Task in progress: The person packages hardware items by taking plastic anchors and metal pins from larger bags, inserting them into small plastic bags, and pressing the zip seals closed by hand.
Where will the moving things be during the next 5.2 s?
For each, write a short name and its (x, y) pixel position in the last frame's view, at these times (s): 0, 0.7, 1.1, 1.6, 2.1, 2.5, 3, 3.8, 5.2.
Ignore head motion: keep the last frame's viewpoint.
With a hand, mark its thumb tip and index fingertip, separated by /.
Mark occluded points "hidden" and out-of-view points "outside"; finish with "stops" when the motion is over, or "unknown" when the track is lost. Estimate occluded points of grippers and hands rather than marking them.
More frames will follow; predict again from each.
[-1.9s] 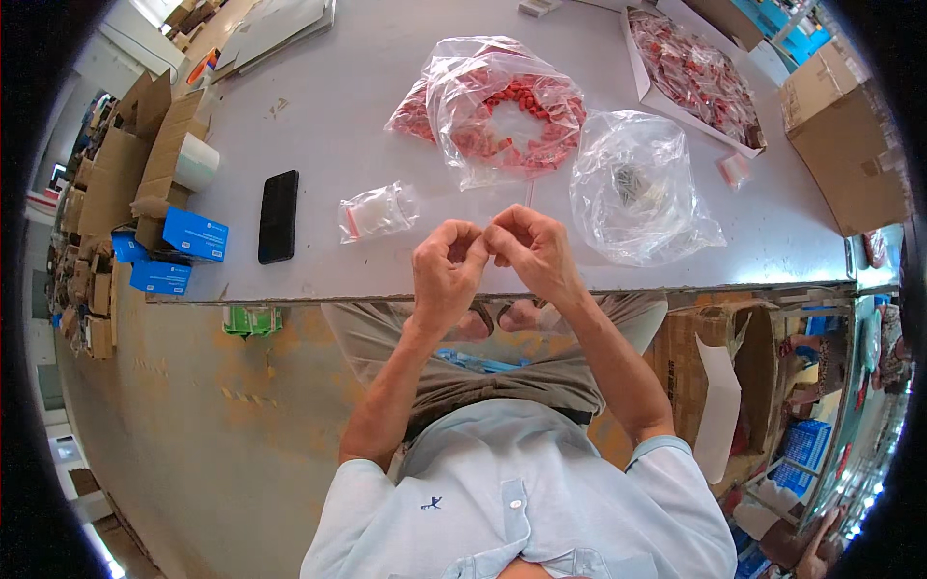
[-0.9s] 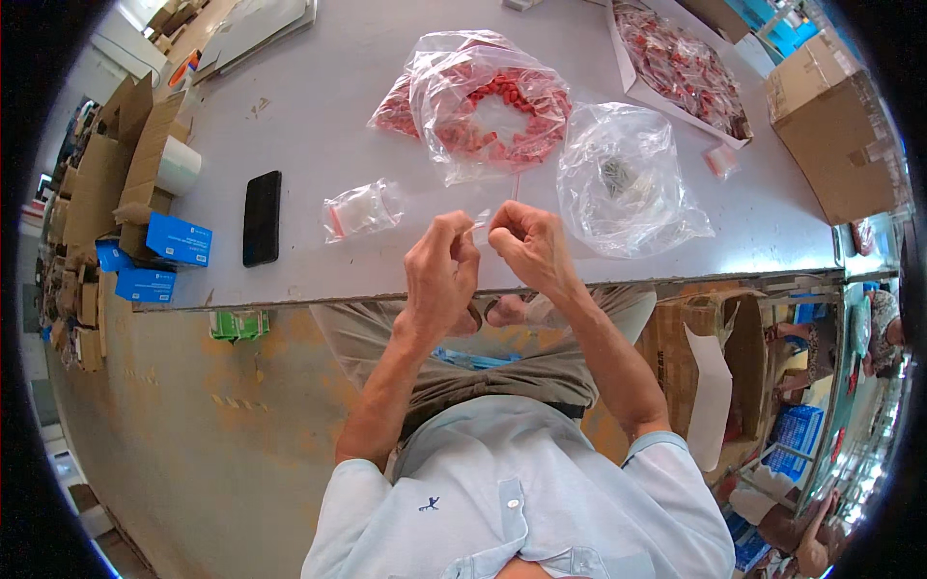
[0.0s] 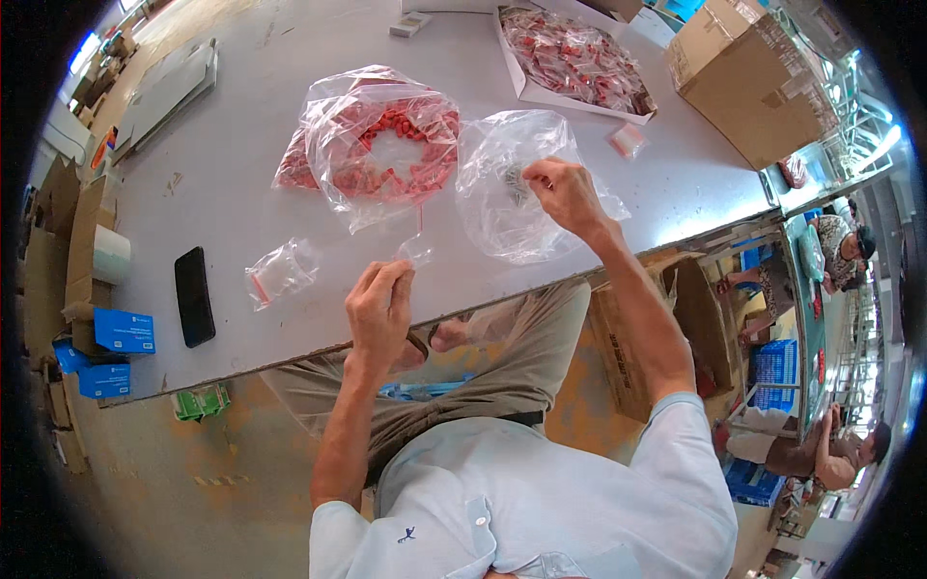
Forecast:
small clear zip bag: (414, 253) (417, 256) (418, 251) (404, 255) (407, 248) (391, 238) (406, 249) (389, 260) (379, 266)
small metal pins: hidden hidden (487, 193) (406, 248) (418, 259) (400, 248) hidden hidden hidden
left hand: (409, 271)/(406, 264) (409, 272)/(407, 266) (410, 271)/(410, 262) (402, 269)/(401, 260) (392, 268)/(390, 259) (373, 262)/(373, 255) (401, 267)/(399, 259) (385, 278)/(383, 272) (385, 280)/(383, 270)
right hand: (534, 180)/(527, 172) (519, 179)/(520, 176) (491, 195)/(488, 191) (417, 251)/(406, 242) (510, 178)/(505, 176) (514, 195)/(516, 190) (466, 215)/(466, 204) (414, 162)/(408, 156) (395, 261)/(387, 259)

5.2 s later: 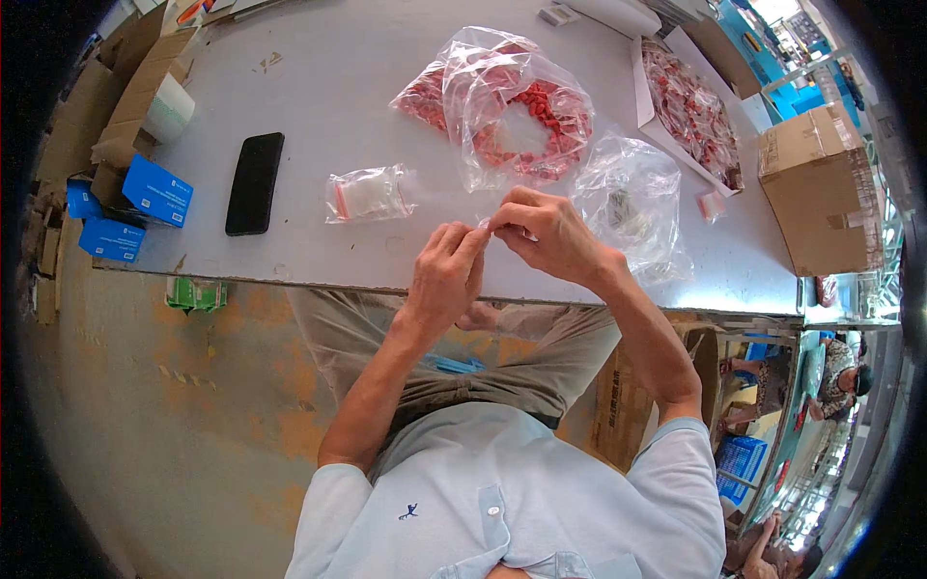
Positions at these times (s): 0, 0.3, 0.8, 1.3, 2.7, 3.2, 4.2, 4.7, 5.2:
small clear zip bag: (484, 227) (489, 227) (493, 231) (482, 239) (483, 249) (481, 257) (481, 245) stops
red plastic anchors: (488, 227) (490, 227) (490, 226) (481, 233) (478, 253) (476, 261) (481, 244) (483, 254) (475, 252)
small metal pins: hidden hidden hidden hidden (477, 274) (479, 273) (475, 261) (468, 262) (461, 263)
left hand: (481, 243)/(485, 232) (480, 245)/(486, 232) (480, 239)/(486, 228) (469, 236)/(473, 230) (475, 235)/(475, 232) (474, 237)/(480, 234) (463, 230)/(465, 222) (468, 231)/(470, 234) (462, 221)/(464, 215)
right hand: (501, 229)/(497, 224) (503, 213)/(509, 204) (511, 222)/(508, 202) (496, 230)/(495, 226) (493, 235)/(489, 230) (493, 236)/(488, 233) (497, 230)/(491, 229) (497, 229)/(491, 226) (491, 238)/(485, 236)

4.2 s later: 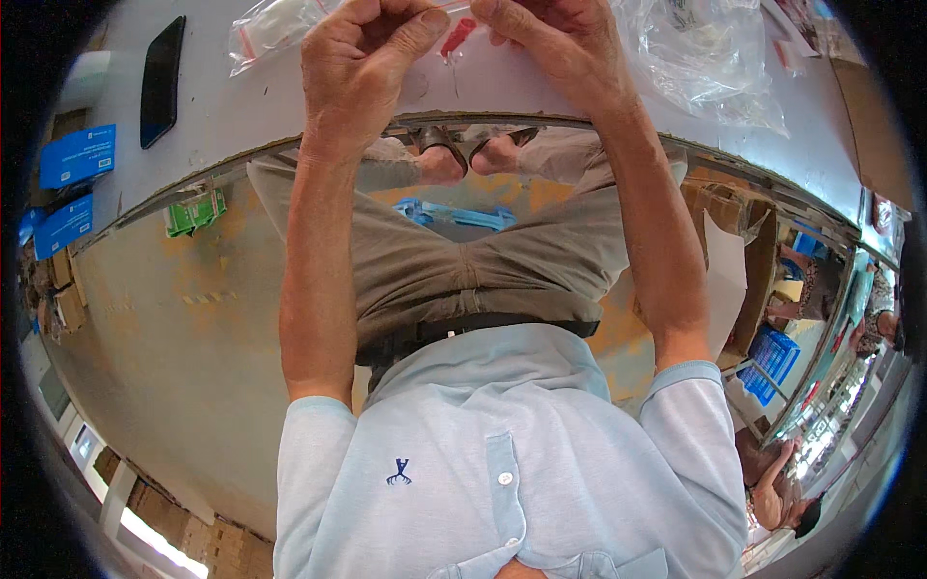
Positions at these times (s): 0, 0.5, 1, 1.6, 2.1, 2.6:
small clear zip bag: (458, 38) (459, 44) (449, 41) (444, 50) (449, 35) outside
red plastic anchors: (458, 36) (462, 50) (450, 50) (445, 62) (449, 42) outside
small metal pins: (452, 64) (440, 66) (429, 69) (426, 82) hidden hidden
left hand: (422, 21)/(424, 9) (432, 22)/(437, 26) (418, 8)/(423, 3) (422, 17)/(426, 14) (409, 11)/(413, 17) (424, 19)/(421, 29)
right hand: (480, 11)/(471, 12) (474, 2)/(467, 4) (470, 22)/(462, 23) (468, 28)/(464, 28) (479, 18)/(473, 14) outside

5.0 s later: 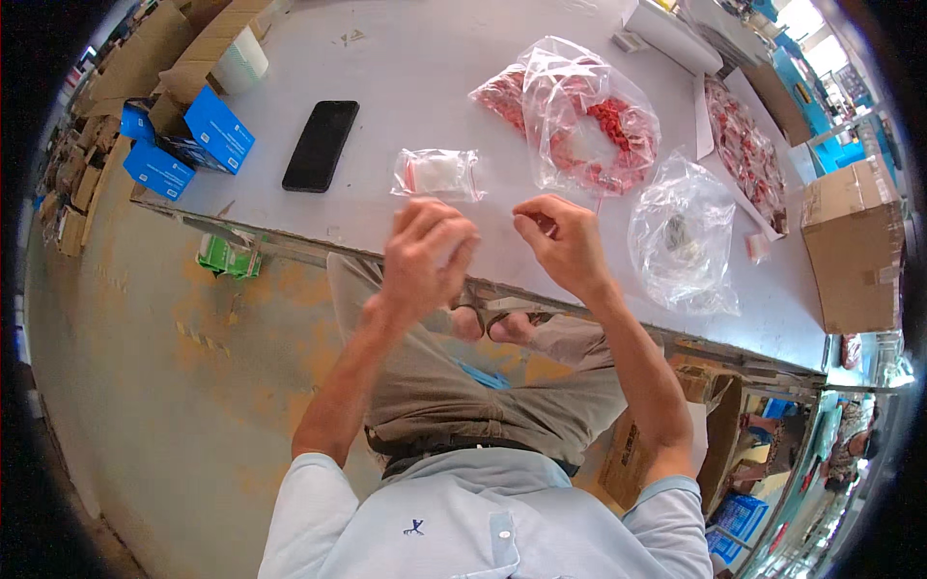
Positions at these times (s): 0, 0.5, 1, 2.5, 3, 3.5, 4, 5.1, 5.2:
small clear zip bag: hidden hidden (487, 183) (533, 228) (542, 236) (533, 245) (536, 244) stops
left hand: (475, 244)/(472, 234) (473, 238)/(462, 212) (469, 236)/(459, 210) (516, 232)/(514, 232) (529, 242)/(513, 247) (534, 253)/(518, 254) (526, 246)/(525, 246) stops
right hand: (518, 217)/(518, 204) (478, 169)/(484, 167) (504, 176)/(506, 177) (567, 235)/(564, 227) (560, 255)/(563, 248) (541, 247)/(541, 239) (544, 248)/(542, 248) (548, 244)/(547, 244) (551, 244)/(550, 244)

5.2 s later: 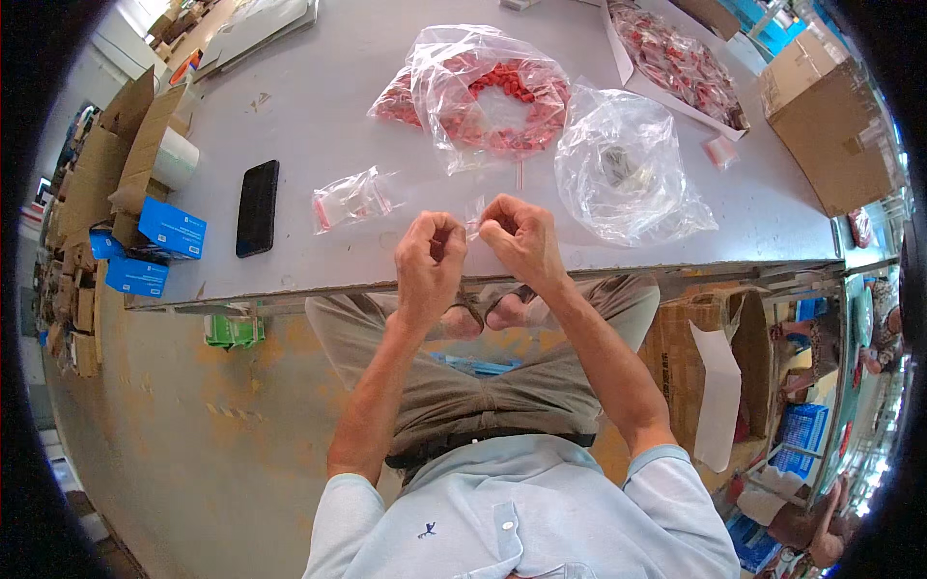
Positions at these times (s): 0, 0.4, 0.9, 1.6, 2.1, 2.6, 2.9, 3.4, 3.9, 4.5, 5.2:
small clear zip bag: (472, 223) (473, 225) (496, 217) (503, 207) (504, 204) (504, 205) (503, 206) (500, 207) (503, 206) (510, 209) (506, 221)
small metal pins: hidden hidden hidden hidden (628, 155) (624, 153) (639, 143) (502, 203) (506, 201) (510, 216) (514, 232)
left hand: (460, 232)/(458, 234) (460, 248)/(471, 236) (487, 237)/(486, 228) (490, 225)/(490, 216) (489, 224)/(491, 217) (489, 224)/(490, 217) (487, 225)/(489, 217) (493, 220)/(494, 213) (497, 227)/(497, 221) (504, 228)/(506, 223) (481, 229)/(483, 220)
right hand: (485, 225)/(486, 225) (486, 232)/(487, 230) (622, 164)/(618, 158) (609, 164)/(612, 161) (626, 154)/(624, 156) (624, 157)/(624, 152) (636, 140)/(633, 136) (515, 205)/(511, 198) (513, 200)/(518, 197) (512, 187)/(516, 190) (532, 163)/(534, 167)

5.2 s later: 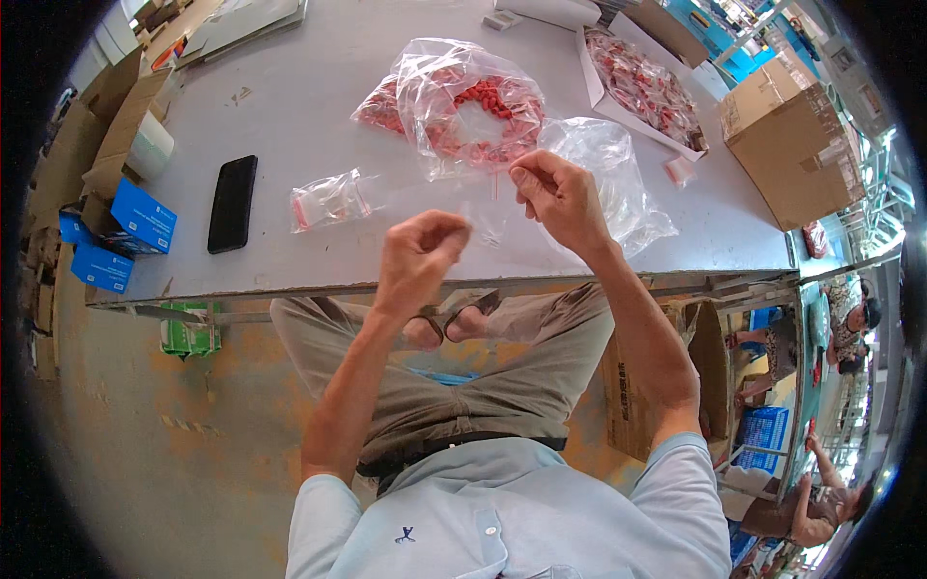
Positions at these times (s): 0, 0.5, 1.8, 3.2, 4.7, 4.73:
small clear zip bag: (484, 227) (451, 206) (449, 211) (451, 226) (445, 242) (444, 240)
red plastic anchors: hidden hidden (452, 167) (452, 229) hidden hidden
left hand: (460, 235)/(462, 226) (443, 222)/(443, 216) (443, 228)/(442, 221) (433, 227)/(436, 213) (431, 239)/(431, 234) (432, 241)/(431, 235)
right hand: (513, 174)/(514, 178) (488, 111)/(479, 105) (465, 185)/(462, 179) (460, 211)/(455, 204) (460, 236)/(459, 235) (464, 238)/(462, 236)

